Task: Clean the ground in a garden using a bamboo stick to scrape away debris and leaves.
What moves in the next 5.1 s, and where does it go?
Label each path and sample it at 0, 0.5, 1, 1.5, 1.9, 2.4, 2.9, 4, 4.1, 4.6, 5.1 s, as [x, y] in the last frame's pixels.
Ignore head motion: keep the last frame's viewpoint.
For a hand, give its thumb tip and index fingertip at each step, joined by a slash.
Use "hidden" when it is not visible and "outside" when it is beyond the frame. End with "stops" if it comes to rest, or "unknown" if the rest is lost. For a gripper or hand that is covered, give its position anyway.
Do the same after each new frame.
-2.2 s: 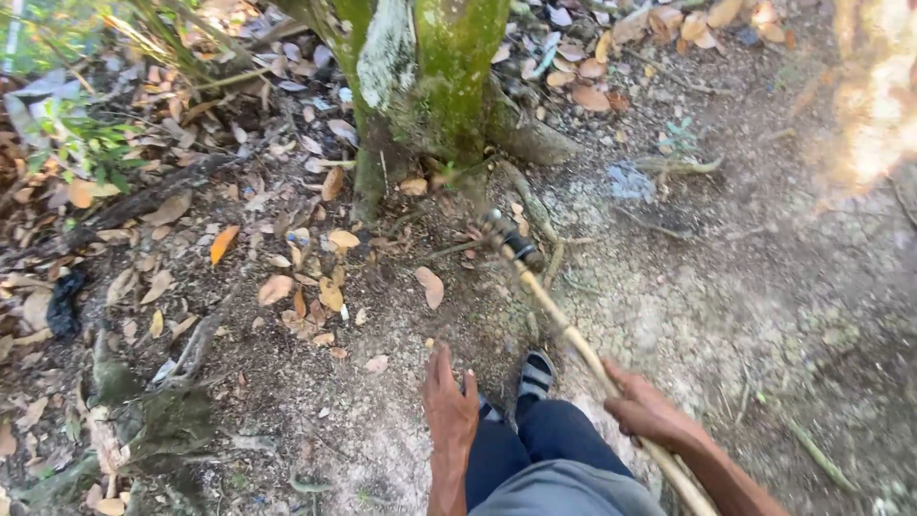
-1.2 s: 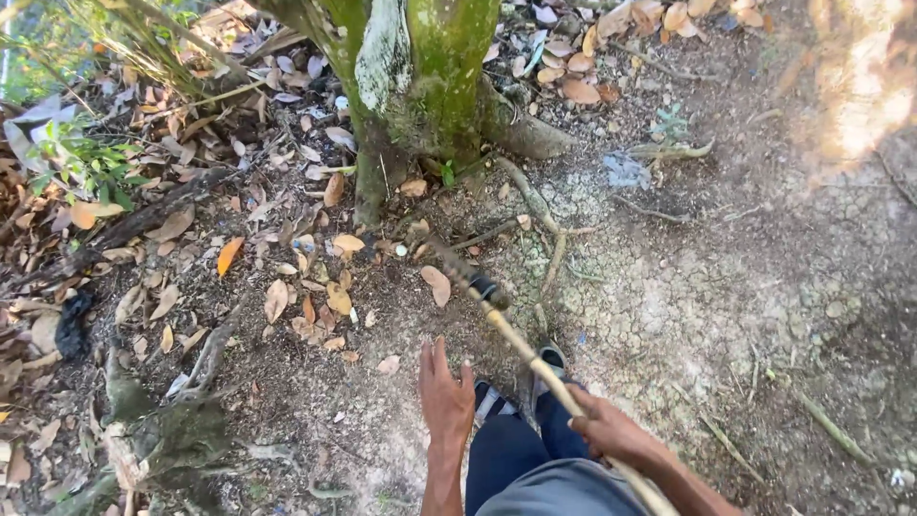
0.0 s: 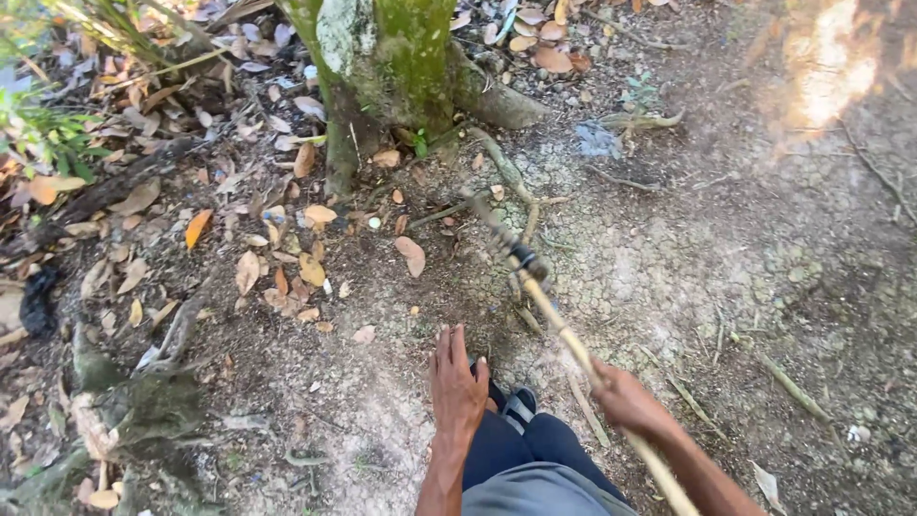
bamboo stick broom: [573, 345] [592, 340] [592, 330] [529, 377] [479, 402] [499, 409] [289, 450] [333, 457] [270, 461] [204, 459] [410, 441]
left hand: [481, 361]/[457, 327] [452, 401]/[423, 370] [463, 393]/[435, 364] [438, 426]/[411, 400] [404, 461]/[371, 432] [347, 469]/[318, 440] [191, 495]/[160, 464] [165, 515]/[143, 481] outside/[136, 483] outside/[73, 488] [157, 493]/[132, 455]
right hand: [594, 391]/[593, 363] [618, 378]/[607, 353] [612, 383]/[611, 350] [548, 413]/[545, 385] [517, 462]/[515, 451] [496, 433]/[501, 400] [293, 491]/[307, 439] [312, 472]/[335, 430] [256, 479]/[277, 434] [196, 494]/[208, 435] [398, 458]/[413, 435]

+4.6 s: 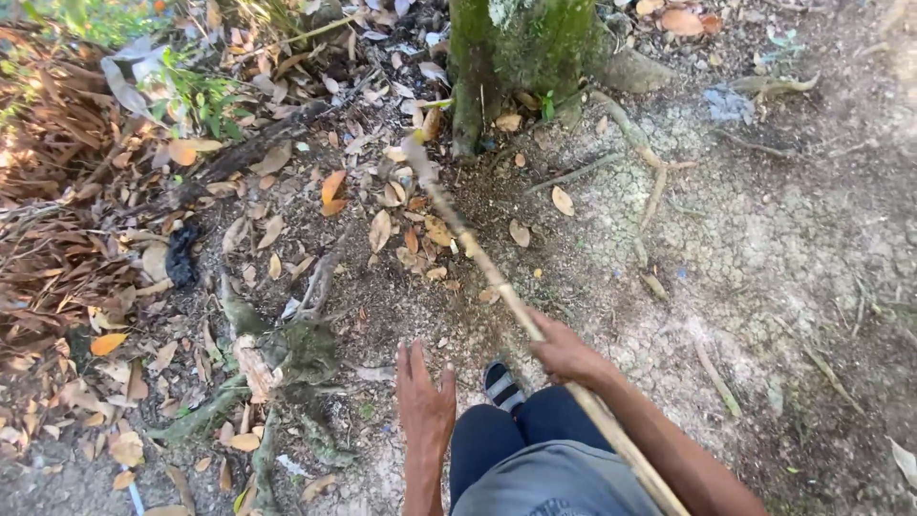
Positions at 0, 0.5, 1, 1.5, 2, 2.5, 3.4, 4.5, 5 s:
bamboo stick broom: [530, 327] [662, 348] [542, 361] [590, 349] [678, 383] [566, 378] [629, 425] [534, 376] [348, 351]
left hand: [451, 370]/[416, 342] [486, 353]/[459, 320] [478, 366]/[448, 334] [470, 367]/[437, 338] [501, 367]/[473, 332] [487, 391]/[459, 356] [467, 409]/[437, 373] [321, 375]/[299, 337] [291, 382]/[266, 349]
right hand: [534, 353]/[523, 308] [656, 362]/[659, 345] [553, 393]/[545, 353] [607, 401]/[608, 385] [682, 430]/[682, 415] [584, 427]/[584, 391] [630, 462]/[641, 427] [518, 387]/[532, 365] [352, 391]/[358, 344]

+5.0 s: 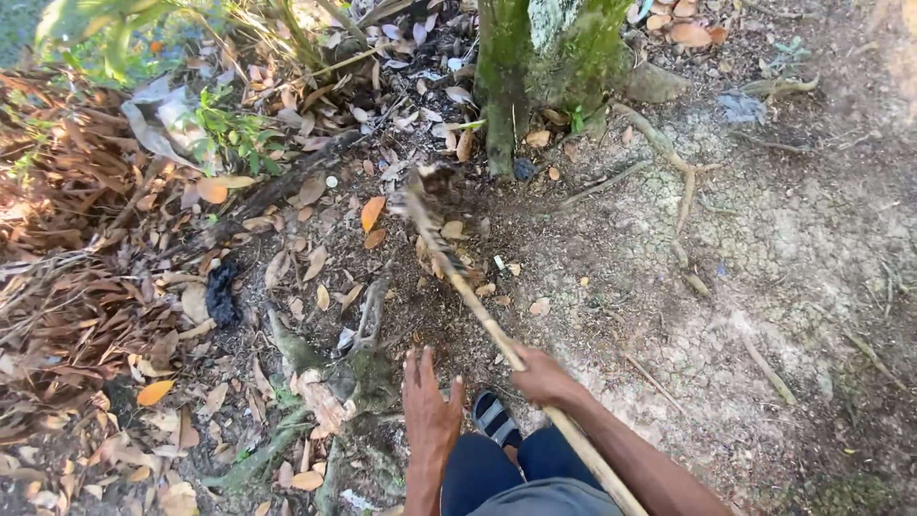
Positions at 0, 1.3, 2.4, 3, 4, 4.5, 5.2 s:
bamboo stick broom: [504, 345] [490, 361] [597, 411] [485, 375] [719, 222] [766, 146] [770, 188]
left hand: [460, 381]/[426, 351] [423, 410]/[391, 384] [502, 385]/[466, 344] [460, 396]/[415, 361] [545, 269]/[507, 235] [618, 219]/[576, 203] [628, 241]/[587, 221]
right hand: [521, 385]/[509, 339] [489, 384]/[485, 344] [610, 461]/[611, 421] [519, 437]/[510, 382] [730, 241]/[723, 223] [746, 142]/[747, 132] [745, 172]/[725, 157]

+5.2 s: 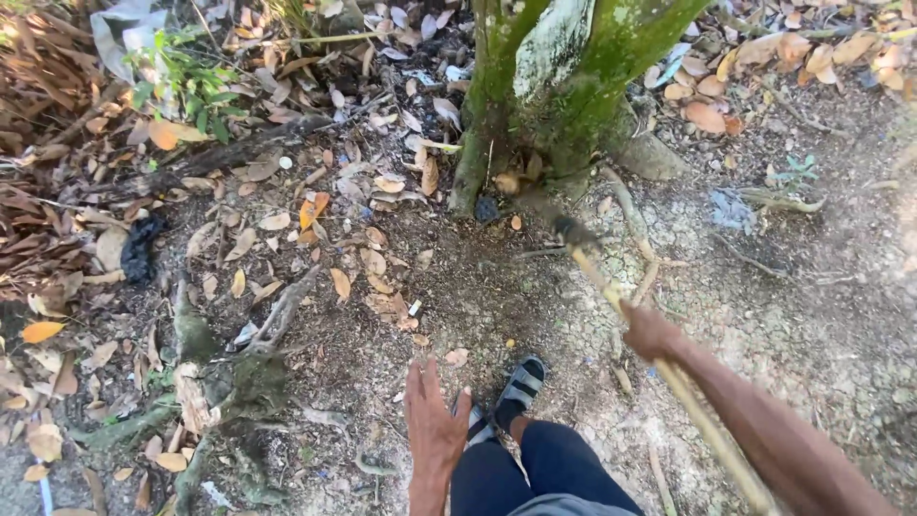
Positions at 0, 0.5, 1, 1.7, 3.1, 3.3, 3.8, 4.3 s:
bamboo stick broom: [656, 353] [653, 340] [694, 288] [760, 271] [694, 341] [660, 359] [712, 313] [701, 312]
left hand: [464, 390]/[428, 354] [462, 368]/[430, 336] [533, 376]/[504, 367] [615, 381]/[580, 373] [600, 409]/[569, 393] [591, 409]/[560, 394] [600, 421]/[566, 404] [603, 422]/[570, 408]
right hand: [635, 328]/[626, 299] [654, 344]/[639, 300] [698, 301]/[676, 269] [754, 279]/[735, 243] [717, 367]/[696, 336] [715, 397]/[686, 357] [748, 349]/[724, 310] [732, 341]/[703, 304]

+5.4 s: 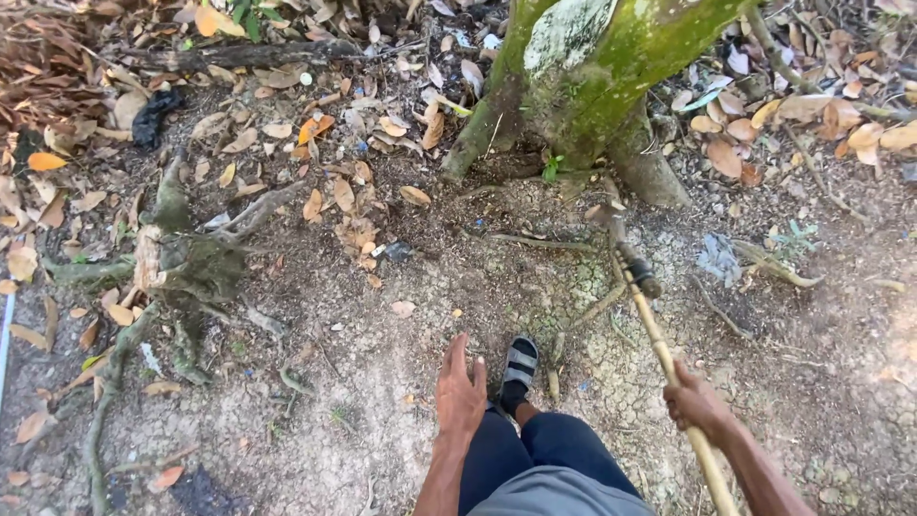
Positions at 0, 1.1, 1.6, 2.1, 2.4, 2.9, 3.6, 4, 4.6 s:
bamboo stick broom: [662, 353] [629, 333] [532, 362] [532, 351] [549, 368] [539, 290] [545, 356] [573, 344] [528, 311]
left hand: [478, 357]/[461, 331] [460, 359]/[440, 334] [439, 365]/[416, 339] [436, 372]/[414, 348] [438, 370]/[417, 344] [412, 381]/[389, 360] [416, 372]/[394, 350] [422, 385]/[398, 364] [399, 394]/[376, 373]
right hand: [668, 390]/[673, 365] [640, 378]/[643, 344] [554, 402]/[554, 371] [560, 413]/[555, 361] [574, 418]/[570, 372] [553, 321]/[541, 294] [595, 416]/[581, 370] [610, 398]/[612, 371] [517, 317]/[514, 301]

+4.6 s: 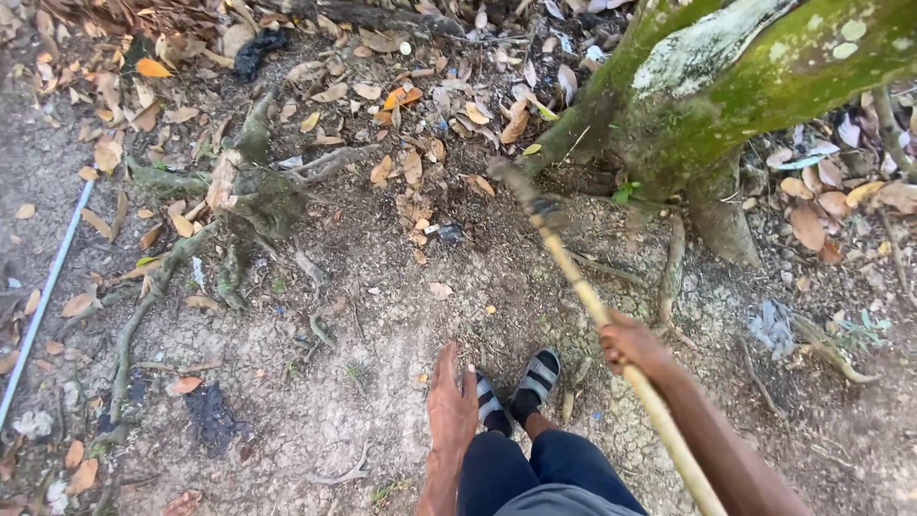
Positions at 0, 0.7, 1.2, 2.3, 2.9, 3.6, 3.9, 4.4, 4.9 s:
bamboo stick broom: [612, 331] [563, 336] [561, 316] [566, 182] [574, 210] [666, 25] [599, 115] [585, 199] [639, 62]
left hand: [469, 372]/[451, 346] [439, 359]/[417, 337] [404, 335]/[377, 324] [524, 257]/[491, 258] [505, 286]/[473, 292] [531, 215]/[500, 223] [549, 194]/[518, 201] [568, 259]/[536, 270] [551, 224]/[518, 231]
right hand: [601, 334]/[597, 317] [625, 411]/[618, 366] [623, 340]/[596, 316] [624, 190]/[614, 204] [584, 216]/[558, 208] [694, 45]/[677, 36] [640, 121]/[617, 112] [603, 201]/[580, 199] [653, 78]/[635, 68]

